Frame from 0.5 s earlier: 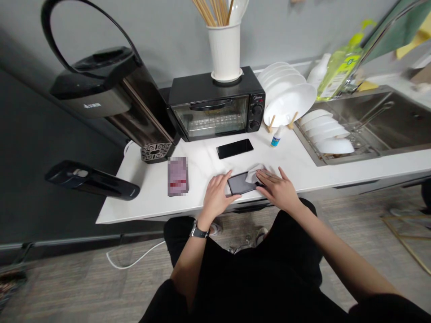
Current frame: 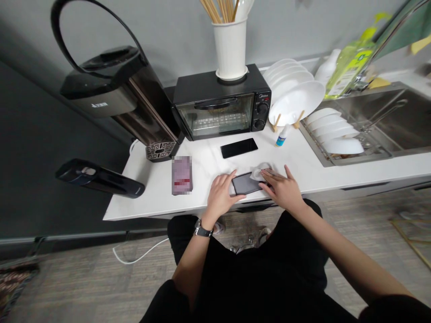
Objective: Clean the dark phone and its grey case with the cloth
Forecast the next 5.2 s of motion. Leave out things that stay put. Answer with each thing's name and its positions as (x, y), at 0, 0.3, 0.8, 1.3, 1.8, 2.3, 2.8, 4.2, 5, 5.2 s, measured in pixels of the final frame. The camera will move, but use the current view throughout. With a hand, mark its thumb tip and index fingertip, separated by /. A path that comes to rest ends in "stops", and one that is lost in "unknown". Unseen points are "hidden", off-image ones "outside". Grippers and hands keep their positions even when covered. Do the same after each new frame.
light grey cleaning cloth: (262, 173) (239, 182) (253, 174) (265, 170) (244, 186) (256, 171) (264, 169) (250, 175) (258, 169) (246, 183)
right hand: (256, 188)/(255, 176) (242, 195)/(238, 185) (251, 189)/(246, 177) (252, 184)/(251, 174) (249, 194)/(246, 180) (248, 187)/(247, 176) (255, 181)/(251, 175) (244, 191)/(244, 176) (249, 190)/(248, 175) (247, 197)/(244, 179)

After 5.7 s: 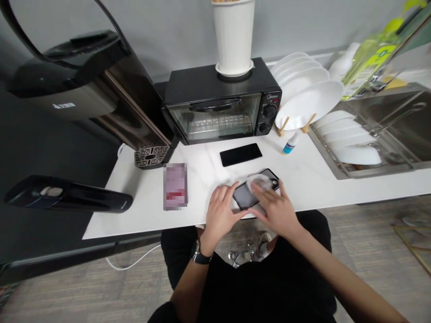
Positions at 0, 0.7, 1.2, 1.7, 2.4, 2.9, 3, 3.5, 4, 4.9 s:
light grey cleaning cloth: (259, 185) (245, 195) (252, 195) (269, 179) (243, 201) (245, 191) (243, 195) (246, 202) (244, 201) (255, 190)
right hand: (250, 208)/(250, 188) (245, 208)/(242, 190) (251, 208)/(249, 192) (249, 204)/(249, 188) (242, 209)/(240, 193) (241, 206)/(240, 189) (243, 206)/(241, 190) (250, 210)/(247, 195) (249, 209)/(246, 195) (248, 209)/(247, 192)

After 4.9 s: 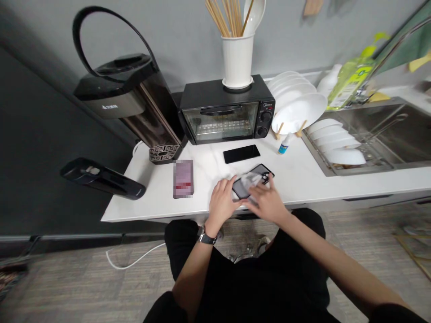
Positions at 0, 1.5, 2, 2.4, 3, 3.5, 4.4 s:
light grey cleaning cloth: (253, 182) (263, 179) (265, 179) (249, 183) (248, 180) (250, 181) (249, 185)
left hand: (247, 198)/(238, 175) (249, 174)/(250, 173) (256, 177)/(253, 177) (239, 182)/(237, 169) (239, 193)/(234, 172) (248, 196)/(242, 171) (247, 196)/(241, 171)
right hand: (246, 197)/(246, 184) (272, 171)/(271, 165) (286, 172)/(287, 161) (267, 178)/(263, 173) (250, 192)/(246, 182) (247, 193)/(241, 187) (245, 195)/(240, 187)

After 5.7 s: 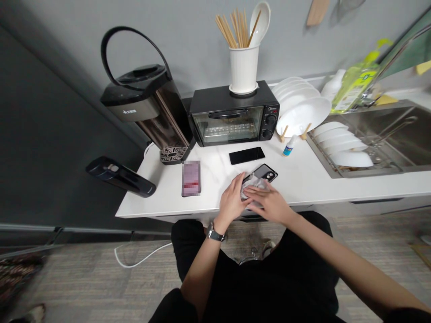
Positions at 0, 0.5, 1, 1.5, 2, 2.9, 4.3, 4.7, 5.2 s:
light grey cleaning cloth: (253, 186) (252, 182) (262, 173) (275, 164) (261, 176) stops
left hand: (253, 196)/(246, 171) (254, 197)/(246, 172) (252, 196)/(242, 175) (246, 183)/(247, 177) (246, 186)/(250, 183) stops
right hand: (252, 196)/(248, 184) (257, 193)/(252, 182) (264, 175)/(261, 171) (277, 164)/(273, 162) (257, 175)/(253, 172) (259, 169)/(255, 171) stops

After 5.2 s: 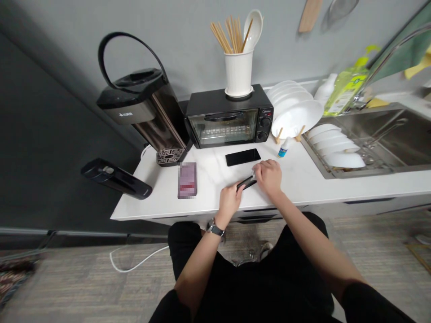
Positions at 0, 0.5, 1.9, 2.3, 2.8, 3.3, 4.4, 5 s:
light grey cleaning cloth: (257, 175) (237, 186) (244, 181) (242, 183) (256, 170) (253, 176) (248, 177) (249, 178)
left hand: (242, 187)/(244, 184) (240, 188)/(243, 188) (240, 189)/(243, 189) (239, 189)/(243, 190) (241, 187)/(243, 186) (241, 189)/(246, 184) (239, 190)/(244, 188) (237, 192)/(241, 193)
right hand: (254, 168)/(249, 171) (240, 180)/(234, 178) (242, 178)/(239, 178) (242, 179)/(239, 179) (249, 169)/(245, 172) (250, 171)/(244, 171) (244, 175)/(240, 175) (240, 179)/(235, 180)

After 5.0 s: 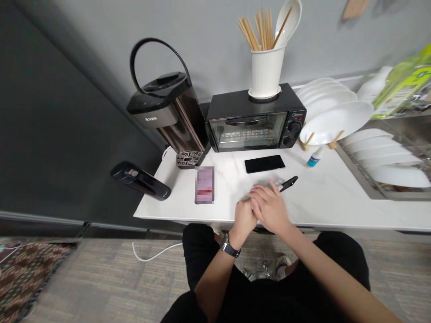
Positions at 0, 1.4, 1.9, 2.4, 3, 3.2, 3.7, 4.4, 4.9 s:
light grey cleaning cloth: (273, 189) (301, 177) (276, 186) (273, 189) (276, 193) (267, 200) (275, 192) (276, 193) (271, 202)
left hand: (258, 202)/(262, 203) (275, 189)/(277, 186) (273, 189)/(274, 192) (269, 192)/(273, 195) (270, 193)/(276, 196) (271, 194)/(275, 197) (270, 193)/(276, 197) (271, 194)/(276, 198) (271, 194)/(273, 201)
right hand: (263, 190)/(257, 189) (324, 174)/(304, 190) (270, 186)/(264, 185) (269, 181)/(266, 182) (276, 177)/(269, 183) (269, 185)/(266, 186) (275, 185)/(266, 185) (278, 177)/(270, 182) (267, 187)/(263, 187)

